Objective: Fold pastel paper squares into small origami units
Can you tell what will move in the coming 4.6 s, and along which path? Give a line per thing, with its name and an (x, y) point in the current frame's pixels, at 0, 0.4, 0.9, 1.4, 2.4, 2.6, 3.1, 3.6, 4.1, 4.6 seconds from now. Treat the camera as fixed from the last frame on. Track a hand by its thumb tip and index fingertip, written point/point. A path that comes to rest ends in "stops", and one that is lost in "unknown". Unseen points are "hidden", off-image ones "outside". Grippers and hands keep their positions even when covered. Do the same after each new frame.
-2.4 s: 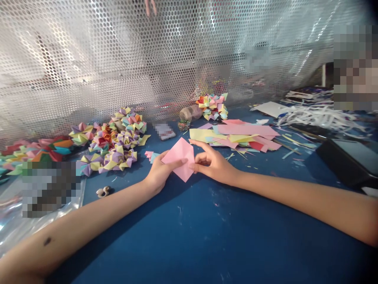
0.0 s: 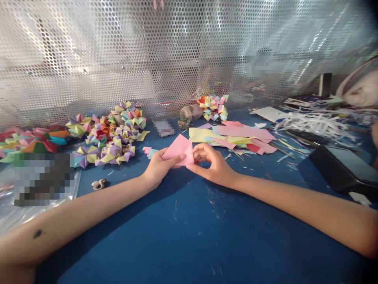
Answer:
pink origami paper: (179, 151) (180, 159) (181, 164) (180, 162) (178, 155) (178, 155) (178, 156) (181, 155) (184, 156) (186, 157)
left hand: (187, 156)/(184, 153) (188, 158)/(185, 155) (189, 161)/(186, 156) (188, 159)/(185, 155) (184, 152)/(179, 149) (183, 152)/(178, 149) (185, 154)/(180, 152) (187, 157)/(180, 156) (187, 159)/(186, 156) (187, 155)/(188, 160)
right hand: (189, 167)/(192, 155) (195, 155)/(198, 149) (196, 152)/(197, 147) (193, 158)/(190, 142) (188, 166)/(187, 162) (189, 164)/(188, 163) (186, 171)/(183, 169) (188, 165)/(195, 162) (190, 165)/(189, 156) (193, 162)/(190, 154)

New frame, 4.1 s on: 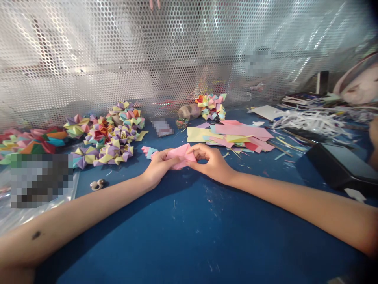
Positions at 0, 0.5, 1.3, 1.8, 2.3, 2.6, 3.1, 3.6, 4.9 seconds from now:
pink origami paper: (182, 155) (184, 156) (185, 161) (187, 167) (189, 170) (189, 169) (188, 163) (189, 163) (191, 168)
left hand: (185, 158)/(184, 155) (185, 155)/(186, 159) (188, 161)/(189, 160) (191, 165)/(188, 168) (193, 168)/(191, 166) (192, 164)/(187, 168) (187, 155)/(188, 162) (190, 161)/(190, 163) (191, 163)/(188, 168)
right hand: (188, 164)/(187, 155) (191, 161)/(188, 153) (191, 157)/(192, 144) (195, 150)/(195, 146) (194, 154)/(194, 149) (192, 157)/(192, 147) (191, 159)/(191, 147) (190, 159)/(190, 147) (192, 157)/(189, 150)

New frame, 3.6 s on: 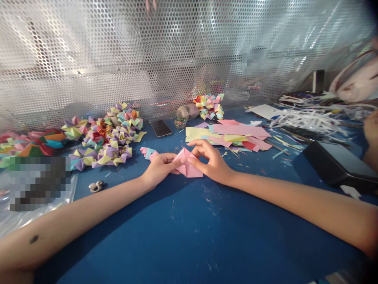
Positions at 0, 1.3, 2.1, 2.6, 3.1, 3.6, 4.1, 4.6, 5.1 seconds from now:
pink origami paper: (187, 163) (189, 168) (186, 161) (182, 154) (181, 151) (182, 147) (183, 149) (184, 146) (183, 145)
left hand: (188, 161)/(188, 163) (189, 163)/(186, 168) (188, 160)/(185, 162) (181, 152)/(179, 152) (176, 148)/(179, 149) (178, 153)/(174, 147) (179, 156)/(181, 151) (183, 158)/(184, 150) (183, 159)/(182, 151)
right hand: (188, 159)/(188, 147) (190, 157)/(187, 150) (188, 164)/(185, 146) (196, 162)/(187, 146) (193, 160)/(185, 154) (190, 160)/(183, 151) (185, 164)/(182, 157) (188, 153)/(190, 157) (188, 156)/(194, 150)

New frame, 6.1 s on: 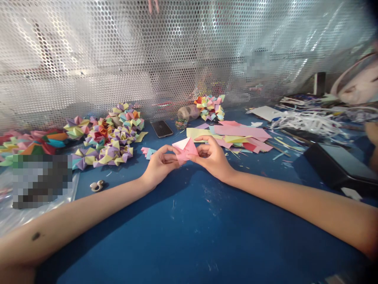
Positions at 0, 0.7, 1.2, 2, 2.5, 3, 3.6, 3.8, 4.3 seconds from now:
left hand: (185, 163)/(180, 154) (188, 163)/(170, 159) (188, 162)/(169, 159) (183, 157)/(168, 157) (176, 151)/(169, 151) (175, 150)/(169, 142) (182, 154)/(173, 149) (182, 154)/(172, 151) (185, 156)/(176, 150)
right hand: (188, 157)/(196, 142) (187, 157)/(192, 140) (187, 159)/(191, 140) (190, 156)/(191, 139) (188, 156)/(187, 140) (188, 158)/(191, 156) (185, 163)/(184, 162) (186, 163)/(189, 161) (187, 162)/(196, 154)

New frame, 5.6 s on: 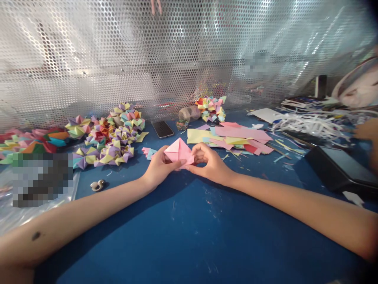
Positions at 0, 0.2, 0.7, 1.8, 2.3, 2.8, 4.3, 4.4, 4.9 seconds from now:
pink origami paper: (180, 152) (178, 151) (180, 172) (178, 195) (180, 194) (180, 191) (177, 194) stops
left hand: (188, 160)/(180, 153) (187, 159)/(179, 150) (184, 179)/(183, 166) (168, 216)/(179, 213) (167, 219)/(182, 216) (168, 214)/(176, 201) (159, 250)/(179, 212) (158, 249)/(178, 215) (157, 249)/(176, 217)
right hand: (186, 169)/(192, 156) (190, 164)/(188, 157) (196, 187)/(192, 192) (188, 196)/(190, 197) (192, 193)/(186, 191) (195, 199)/(198, 203) (190, 212)/(191, 208) (190, 208)/(191, 207) (187, 200)/(188, 201)

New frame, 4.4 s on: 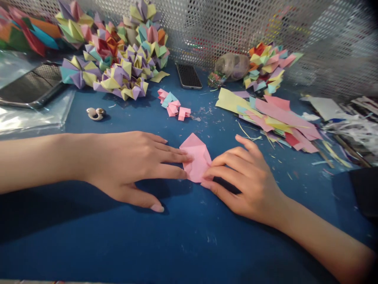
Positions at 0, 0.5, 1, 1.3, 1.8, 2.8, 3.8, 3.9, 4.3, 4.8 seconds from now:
pink origami paper: (196, 159) (194, 156) (195, 155) (196, 154) (201, 156) (204, 165) (204, 163) (203, 163) (206, 165) (204, 162)
left hand: (160, 207)/(191, 181) (158, 206)/(186, 182) (168, 212)/(195, 179) (174, 217)/(196, 177) (174, 200)/(193, 173) (172, 206)/(193, 176) (170, 204)/(197, 185) (169, 204)/(197, 185) (169, 203)/(196, 184) (170, 201)/(188, 182)
right hand: (207, 179)/(207, 178) (205, 169)/(204, 170) (205, 166)/(207, 168) (205, 165)/(198, 154) (223, 156)/(214, 158) (210, 180)/(214, 187) (211, 177)/(211, 179) (212, 179)/(211, 180) (219, 183)/(214, 189) (212, 179)/(211, 180)

